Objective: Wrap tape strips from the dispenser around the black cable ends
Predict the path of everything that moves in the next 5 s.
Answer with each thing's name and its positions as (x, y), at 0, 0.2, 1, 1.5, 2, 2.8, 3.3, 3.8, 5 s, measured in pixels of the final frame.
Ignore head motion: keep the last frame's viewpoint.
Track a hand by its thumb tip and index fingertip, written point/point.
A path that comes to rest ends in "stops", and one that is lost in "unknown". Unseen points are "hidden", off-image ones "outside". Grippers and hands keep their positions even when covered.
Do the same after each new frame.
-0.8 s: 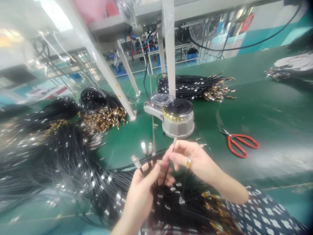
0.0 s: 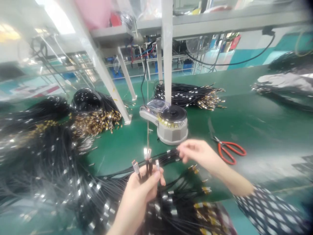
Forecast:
yellow tape strip: hidden hidden (178, 125) (167, 170) (165, 174) stops
left hand: (161, 170)/(161, 172) (162, 172)/(162, 173) (164, 171)/(162, 173) (163, 174)/(164, 170) (165, 176)/(166, 172) stops
right hand: (179, 156)/(180, 156) (177, 124)/(177, 130) (171, 131)/(180, 127) (167, 174)/(174, 178) (168, 177)/(172, 179) (171, 175)/(174, 180) (171, 175)/(175, 180) (171, 177)/(174, 180) (169, 174)/(175, 178)

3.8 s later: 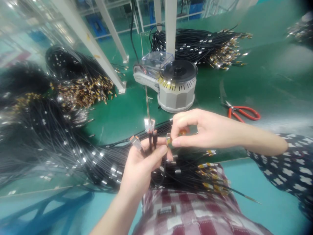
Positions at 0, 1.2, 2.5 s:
left hand: (168, 145)/(168, 143) (167, 145)/(169, 142) (164, 142)/(161, 145)
right hand: (174, 144)/(178, 147) (172, 141)/(179, 145) (166, 139)/(164, 138)

